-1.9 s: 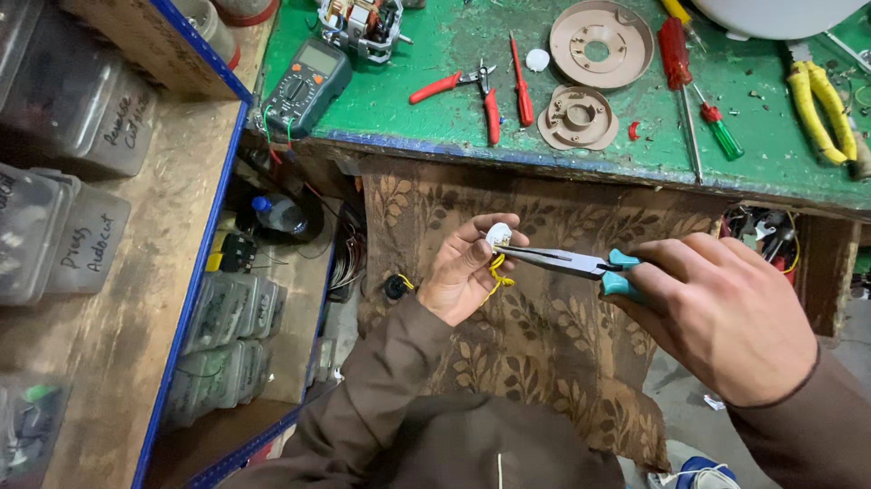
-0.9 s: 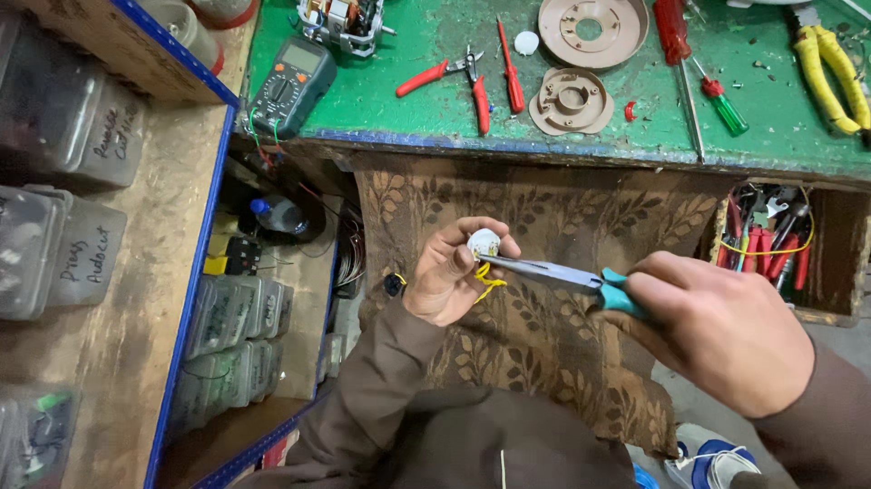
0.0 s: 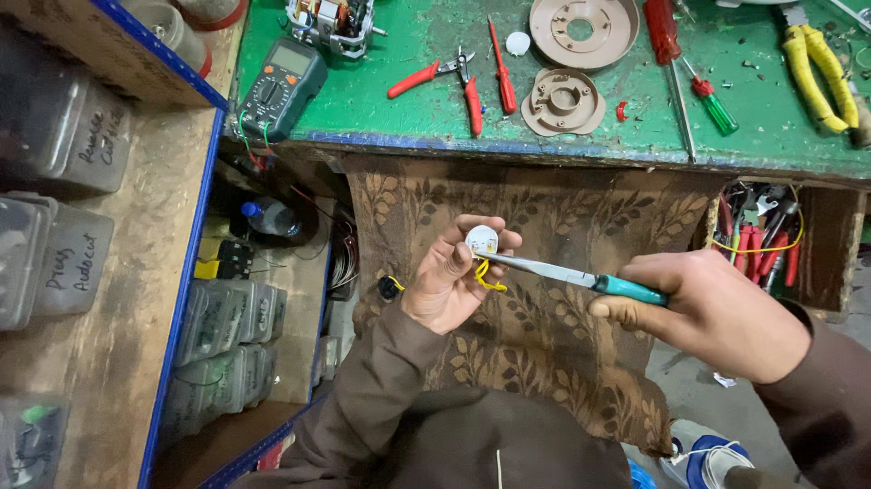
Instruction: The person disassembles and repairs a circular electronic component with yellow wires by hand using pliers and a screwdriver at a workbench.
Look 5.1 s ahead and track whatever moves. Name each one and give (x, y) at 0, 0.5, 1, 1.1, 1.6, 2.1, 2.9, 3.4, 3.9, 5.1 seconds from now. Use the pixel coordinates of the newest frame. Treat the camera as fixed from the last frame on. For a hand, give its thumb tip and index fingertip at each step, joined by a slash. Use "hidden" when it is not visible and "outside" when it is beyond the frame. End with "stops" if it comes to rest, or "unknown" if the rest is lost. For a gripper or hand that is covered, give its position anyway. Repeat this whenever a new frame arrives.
white round component with yellow wires: (482, 242) (468, 275) (464, 284) (464, 278) (441, 220) (454, 226) (492, 276) (493, 275) (490, 275) (437, 204)
teal-handled long-nose pliers: (591, 281) (600, 321) (603, 321) (600, 314) (597, 293) (517, 330) (494, 322) (494, 322) (494, 322) (522, 325)
left hand: (467, 250)/(496, 226) (459, 296)/(477, 258) (460, 307)/(475, 268) (461, 304)/(474, 260) (431, 233)/(451, 203) (455, 246)/(456, 209) (495, 299)/(497, 259) (495, 297)/(496, 257) (499, 297)/(499, 255) (426, 218)/(448, 183)
right hand: (597, 317)/(633, 323) (616, 341)/(645, 325) (618, 337)/(645, 331) (612, 332)/(631, 313) (610, 321)/(622, 305) (529, 329)/(536, 313) (511, 280)/(510, 282) (510, 278)/(513, 279) (504, 280)/(505, 272) (543, 339)/(544, 331)

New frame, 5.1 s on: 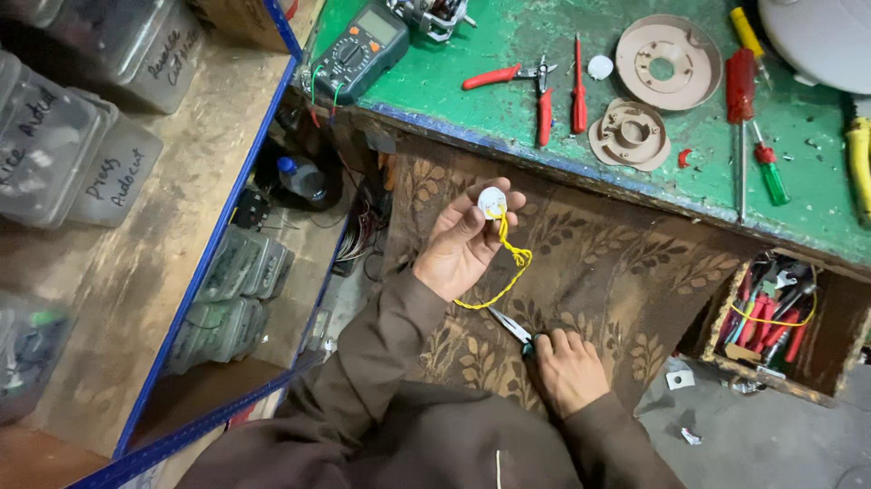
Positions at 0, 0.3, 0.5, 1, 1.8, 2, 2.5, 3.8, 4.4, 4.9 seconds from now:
white round component with yellow wires: (491, 204) (489, 198) (499, 205) (518, 228) (513, 237) (512, 243) (508, 238) (502, 191) (484, 156) (508, 178)
teal-handled long-nose pliers: (527, 340) (583, 342) (635, 304) (623, 277) (613, 302) (609, 307) (590, 295) (750, 299) stops
slim red insulated screwdriver: (578, 92) (578, 92) (578, 92) (578, 92) (578, 92) (578, 92) (578, 92) (578, 92) (644, 128) (601, 251)
left hand: (480, 214)/(504, 186) (478, 208)/(501, 181) (486, 216)/(513, 189) (507, 238)/(537, 215) (499, 253)/(524, 219) (501, 261)/(523, 224) (506, 252)/(517, 228) (498, 203)/(509, 170) (478, 169)/(495, 139) (506, 191)/(519, 163)
right hand: (544, 358)/(546, 350) (581, 367)/(598, 363) (638, 343)/(661, 320) (627, 312)/(663, 304) (621, 320)/(648, 324) (615, 337)/(635, 325) (594, 322)/(617, 316) (618, 151)/(635, 137) (625, 129)/(654, 122) (605, 274)/(629, 271)

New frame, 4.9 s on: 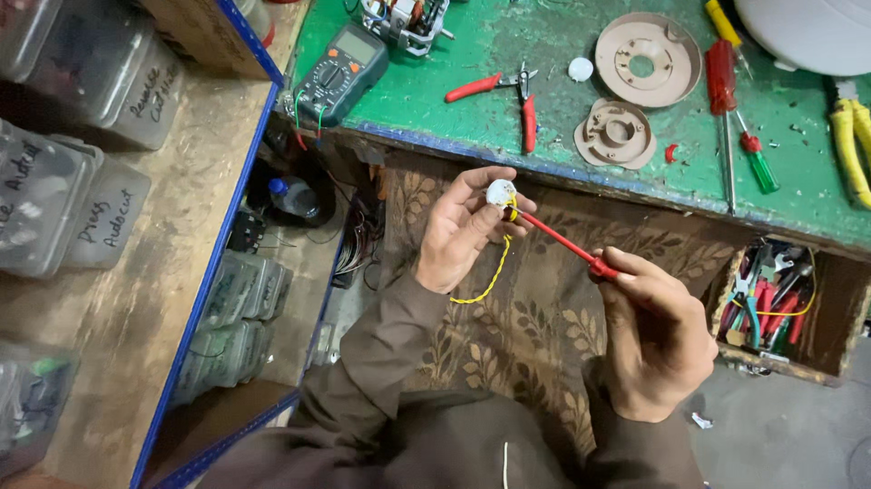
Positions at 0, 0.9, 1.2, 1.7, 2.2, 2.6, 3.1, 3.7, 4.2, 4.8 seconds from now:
white round component with yellow wires: (499, 194) (507, 208) (511, 213) (513, 218) (548, 241) (557, 245) (556, 241) (556, 240) (563, 246) (576, 256)
slim red insulated screwdriver: (596, 265) (606, 283) (617, 280) (617, 285) (605, 304) (613, 329) (593, 299) (589, 300) (590, 301) (592, 308)
left hand: (498, 208)/(509, 178) (506, 222)/(514, 189) (509, 226)/(520, 194) (512, 232)/(523, 200) (547, 254)/(561, 220) (547, 256)/(563, 223) (549, 255)/(560, 224) (545, 254)/(560, 225) (551, 255)/(567, 228) (565, 265)/(585, 239)
right hand: (603, 287)/(626, 283) (620, 295)/(642, 285) (626, 296)/(657, 291) (623, 300)/(651, 297) (612, 323)/(597, 300) (600, 339)/(601, 305) (605, 339)/(606, 303) (602, 336)/(600, 302) (597, 334)/(592, 302) (593, 323)/(583, 311)

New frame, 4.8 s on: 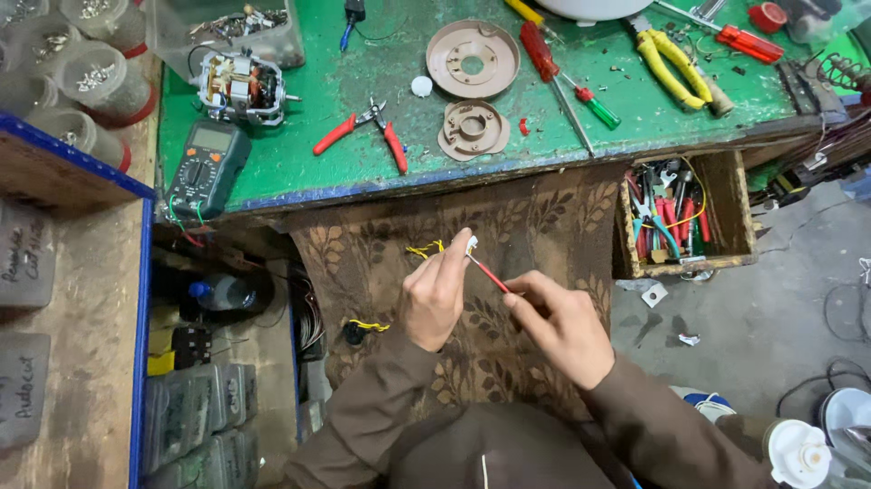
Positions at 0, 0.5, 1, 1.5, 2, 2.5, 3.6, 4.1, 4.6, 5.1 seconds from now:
white round component with yellow wires: (471, 246) (440, 209) (465, 220) (485, 238) (482, 256) (441, 256) (451, 205) (456, 227) (447, 232) (452, 242)
slim red insulated screwdriver: (501, 285) (557, 122) (554, 110) stops
small red plastic piece: (524, 126) (524, 126) (524, 126) (524, 126) (524, 126) (524, 126) (486, 214) (478, 222) (469, 229) (461, 236)
left hand: (467, 257)/(470, 229) (431, 218)/(426, 203) (456, 221)/(449, 213) (477, 242)/(481, 244) (470, 261)/(477, 269) (433, 261)/(438, 270) (451, 227)/(457, 213) (458, 242)/(462, 239) (453, 243)/(452, 247) (465, 256)/(451, 254)
right hand: (511, 298)/(500, 291) (564, 143)/(568, 125) (469, 242)/(457, 187) (475, 264)/(473, 219) (471, 276)/(479, 234) (522, 173)/(521, 141) (489, 226)/(493, 205) (469, 225)/(473, 217) (470, 239)/(464, 231) (467, 240)/(469, 232)

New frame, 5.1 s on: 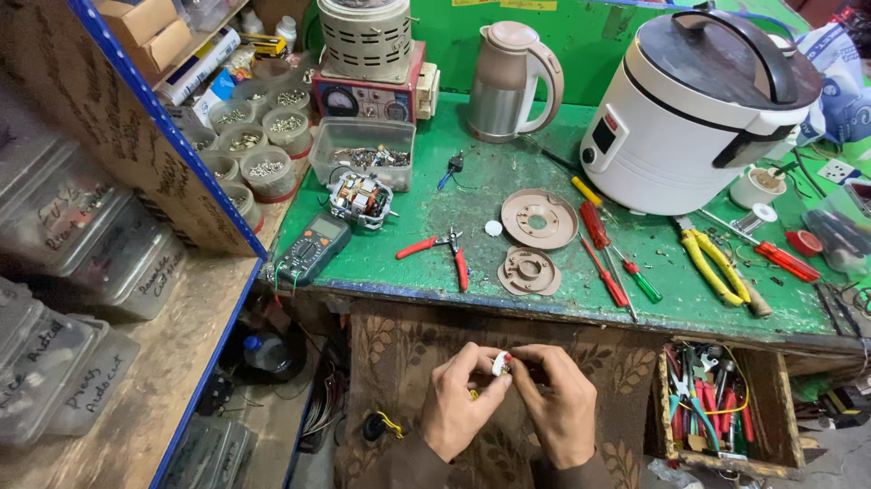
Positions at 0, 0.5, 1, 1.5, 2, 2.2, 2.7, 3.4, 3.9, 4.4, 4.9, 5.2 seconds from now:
white round component with yellow wires: (499, 363) (504, 360) (506, 362) (512, 374) (491, 379) (484, 393) (482, 402) (442, 360) (441, 348) (449, 343) (456, 354) (460, 359)
small red plastic piece: (508, 360) (512, 361) (514, 360) (519, 375) (494, 381) (485, 392) (474, 391) (433, 354) (431, 342) (439, 340) (458, 353) (462, 359)
small white round cap: (493, 228) (493, 228) (493, 228) (493, 228) (493, 228) (493, 228) (493, 228) (496, 233) (495, 238) (463, 333) (462, 355) (467, 361)
left hand: (508, 379)/(496, 374) (509, 374)/(496, 365) (513, 378)/(508, 350) (517, 389)/(515, 360) (497, 386)/(500, 368) (482, 390)/(487, 374) (479, 399)/(484, 377) (433, 362)/(442, 343) (432, 352)/(438, 331) (445, 349)/(443, 325) (467, 364)/(460, 334) (469, 369)/(462, 339)
right hand: (512, 365)/(515, 358) (523, 358)/(521, 355) (522, 357)/(521, 352) (526, 370)/(525, 365) (503, 381)/(503, 372) (490, 391)/(492, 385) (477, 391)/(479, 381) (505, 232)/(495, 229) (497, 247)/(496, 233) (468, 355)/(465, 317) (467, 372)/(467, 339) (473, 379)/(474, 347)

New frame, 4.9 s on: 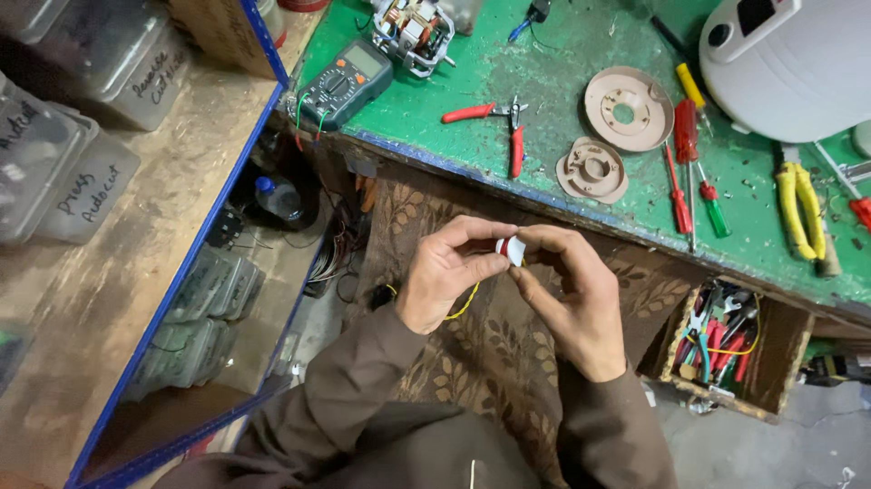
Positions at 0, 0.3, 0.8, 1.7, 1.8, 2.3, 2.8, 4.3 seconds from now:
white round component with yellow wires: (501, 247) (504, 254) (506, 261) (491, 259) (488, 259) (483, 256) (471, 251) (474, 252)
small red plastic piece: (505, 247) (509, 254) (511, 261) (497, 258) (493, 258) (489, 255) (471, 248) hidden
small white round cap: (516, 251) (516, 259) (517, 266) (500, 262) (498, 261) (488, 261) (476, 254) (478, 247)
left hand: (513, 261)/(510, 226) (513, 267)/(512, 233) (512, 272)/(513, 239) (498, 276)/(496, 233) (495, 274)/(494, 234) (491, 272)/(488, 235) (475, 259)/(474, 225) (486, 264)/(482, 230)
right hand: (512, 270)/(522, 234) (514, 278)/(526, 245) (513, 282)/(526, 253) (497, 277)/(510, 260) (497, 277)/(507, 260) (485, 272)/(494, 259) (473, 275)/(487, 246) (550, 172)/(550, 162)

